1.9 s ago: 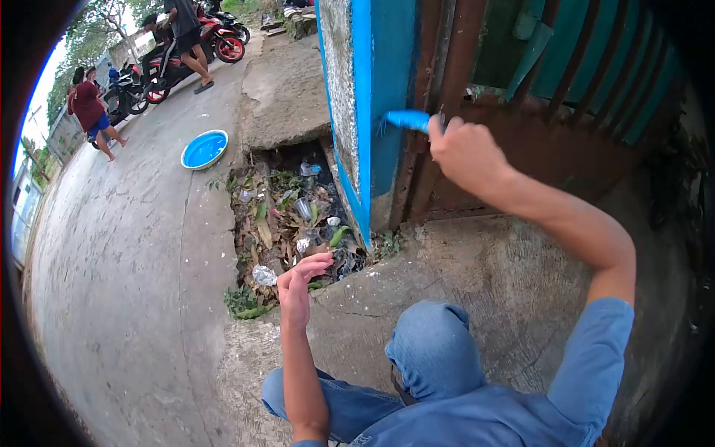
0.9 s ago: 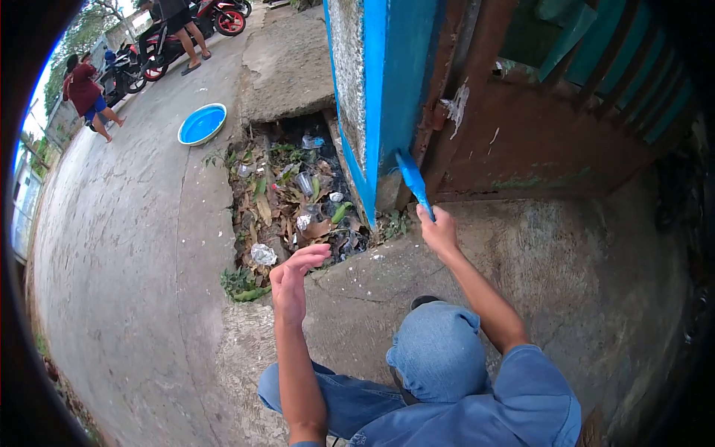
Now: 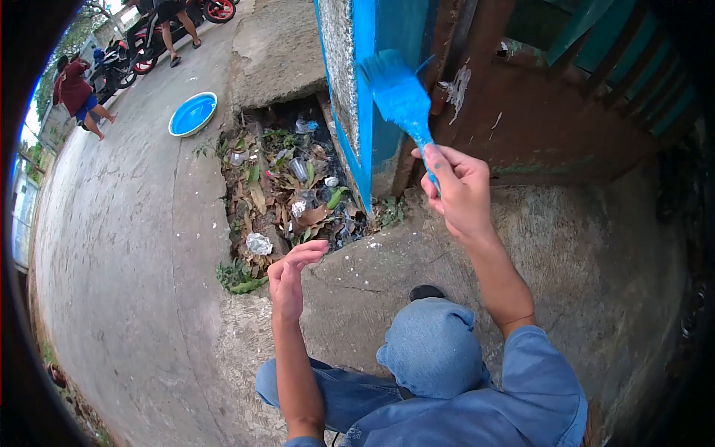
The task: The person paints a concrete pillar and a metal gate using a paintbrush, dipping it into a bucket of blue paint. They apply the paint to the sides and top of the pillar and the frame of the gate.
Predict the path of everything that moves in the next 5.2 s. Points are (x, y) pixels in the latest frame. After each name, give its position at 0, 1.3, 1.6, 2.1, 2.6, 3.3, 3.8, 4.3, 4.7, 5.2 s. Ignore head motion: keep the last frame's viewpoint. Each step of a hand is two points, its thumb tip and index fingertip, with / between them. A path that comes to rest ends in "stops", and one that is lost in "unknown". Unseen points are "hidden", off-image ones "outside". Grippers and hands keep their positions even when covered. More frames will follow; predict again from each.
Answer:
blue paintbrush: (410, 113) (382, 138) (378, 194) (384, 159) (390, 189) (385, 181) (402, 182) (406, 158) (415, 121) (396, 198)
right hand: (428, 149)/(413, 162) (397, 168)/(389, 174) (387, 208)/(384, 219) (398, 179)/(392, 188) (404, 211)/(404, 225) (398, 200)/(395, 209) (415, 203)/(409, 209) (417, 167)/(413, 181) (428, 158)/(417, 154) (401, 210)/(398, 216)

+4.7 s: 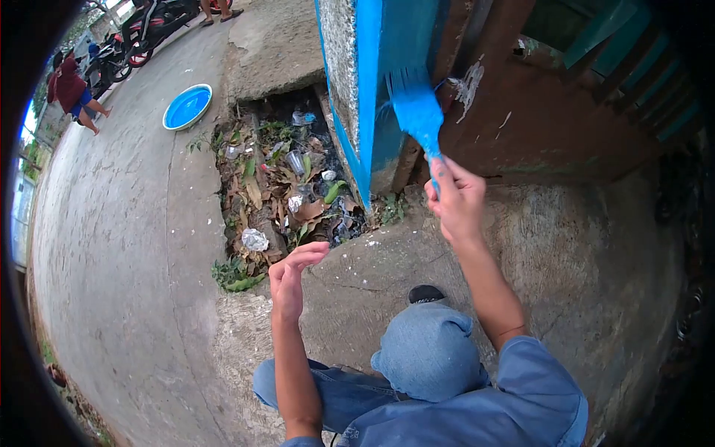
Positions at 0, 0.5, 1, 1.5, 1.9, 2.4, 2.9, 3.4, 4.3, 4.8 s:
blue paintbrush: (422, 121) (397, 197) (435, 98) (407, 167) (402, 179) outside (394, 142) (410, 25) (402, 175) outside
left hand: (290, 262)/(321, 258) (280, 265)/(313, 259) (288, 261)/(320, 256) (279, 265)/(313, 255) (276, 264)/(309, 259) (260, 270)/(299, 262) (255, 273)/(295, 265) (263, 269)/(300, 261) stops
right hand: (435, 161)/(424, 156) (402, 210)/(398, 215) (453, 138)/(438, 141) (412, 193)/(405, 195) (409, 191)/(406, 200) (553, 13)/(520, 21) (413, 166)/(402, 171) (447, 54)/(434, 75) (413, 197)/(405, 206) (445, 39)/(427, 61)

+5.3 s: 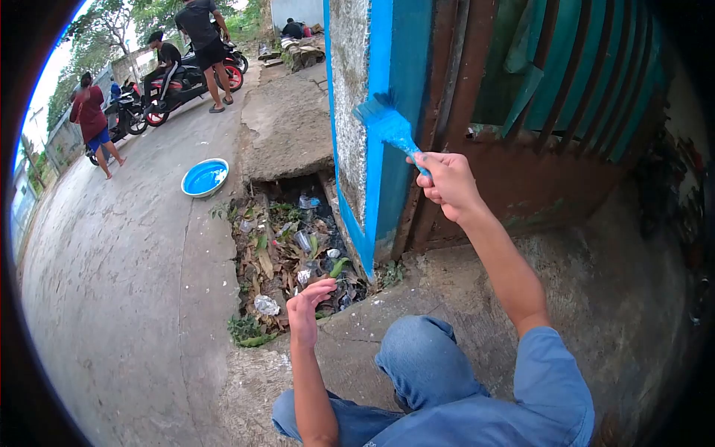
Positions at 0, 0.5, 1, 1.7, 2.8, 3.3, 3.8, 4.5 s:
blue paintbrush: (398, 133) (402, 116) (407, 121) (401, 233) (388, 275) (398, 228) (390, 264) outside
left hand: (302, 294)/(329, 289) (302, 292)/(329, 289) (305, 291)/(338, 289) (312, 296)/(337, 292) (323, 297)/(344, 299) stops
right hand: (417, 154)/(410, 163) (427, 137)/(417, 145) (428, 146)/(419, 154) (406, 239)/(405, 246) (394, 281)/(391, 287) (406, 245)/(401, 249) (393, 277)/(391, 279) outside

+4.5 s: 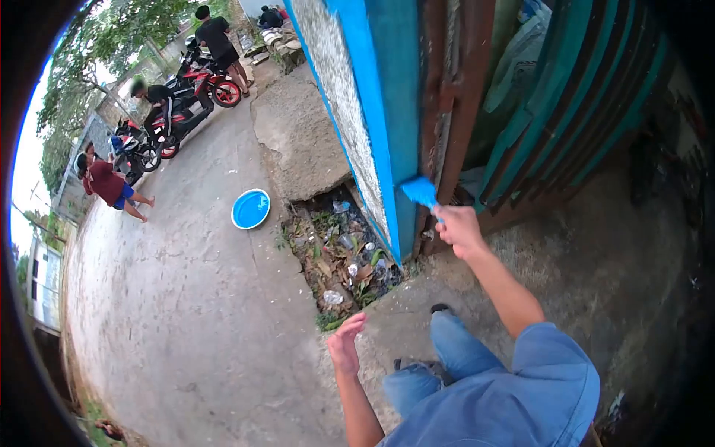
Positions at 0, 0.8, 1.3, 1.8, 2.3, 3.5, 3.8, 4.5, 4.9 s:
blue paintbrush: (425, 196) (429, 232) (459, 32) (435, 6) (434, 264) (239, 264) (210, 247) (244, 200) (252, 207)
left hand: (330, 336)/(360, 325) (329, 351)/(365, 336) (324, 345)/(367, 331) (330, 352)/(374, 341) (294, 382)/(337, 375) (176, 270)/(194, 270) (150, 245)/(161, 246) (196, 209)/(205, 213) (209, 213)/(219, 216)
right hand: (437, 206)/(435, 218) (431, 236)/(433, 246) (489, 48)/(483, 67) (465, 49)/(452, 61) (443, 271)/(443, 280) (243, 269)/(249, 274) (210, 255)/(213, 261) (244, 201)/(248, 202) (254, 207)/(257, 207)

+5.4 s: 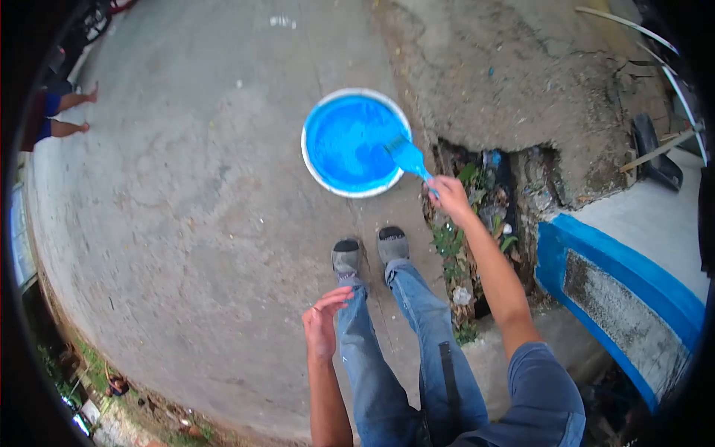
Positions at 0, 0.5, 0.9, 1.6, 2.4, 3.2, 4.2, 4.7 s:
blue paintbrush: (412, 161) hidden (595, 441) (606, 385) (556, 305) (564, 326) (580, 326) (556, 304)
left hand: (315, 312)/(346, 299) outside outside (565, 444)/(569, 432) (548, 373)/(546, 364) (547, 379)/(551, 367) (555, 365)/(557, 355) (557, 361)/(556, 351)
right hand: (429, 181)/(426, 190) (624, 428)/(610, 428) outside (601, 393)/(596, 395) (556, 310)/(557, 307) (564, 333)/(560, 334) (578, 334)/(574, 334) (554, 312)/(550, 313)

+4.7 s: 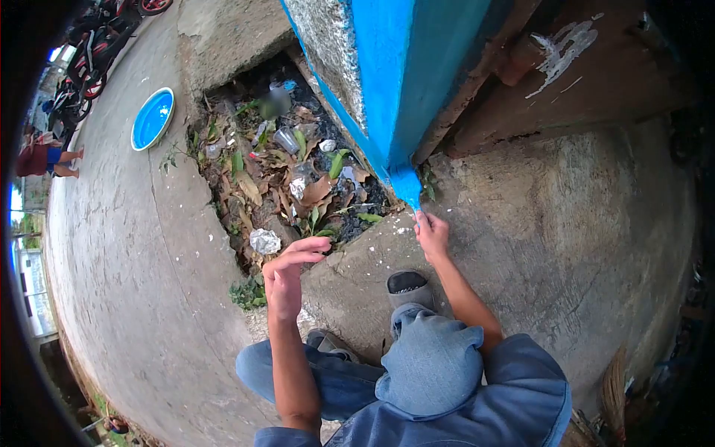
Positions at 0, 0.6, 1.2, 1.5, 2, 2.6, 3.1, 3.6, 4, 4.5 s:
blue paintbrush: (409, 190) (411, 179) (419, 179) (407, 196) (404, 183) (398, 192) (393, 191) (391, 204) (392, 189) (392, 193)
left hand: (277, 275)/(322, 259) (269, 270)/(322, 258) (283, 265)/(331, 252) (282, 269)/(330, 255) (284, 272)/(332, 255) (287, 264)/(334, 251) (286, 268)/(334, 253) (288, 269)/(335, 253) (294, 272)/(338, 253) (297, 269)/(343, 253)
right hand: (418, 212)/(413, 219) (420, 191)/(417, 203) (429, 212)/(421, 218) (416, 216)/(410, 224) (414, 197)/(410, 207) (410, 219)/(405, 227) (407, 209)/(402, 219) (407, 224)/(402, 234) (408, 212)/(403, 222) (408, 214)/(403, 223)

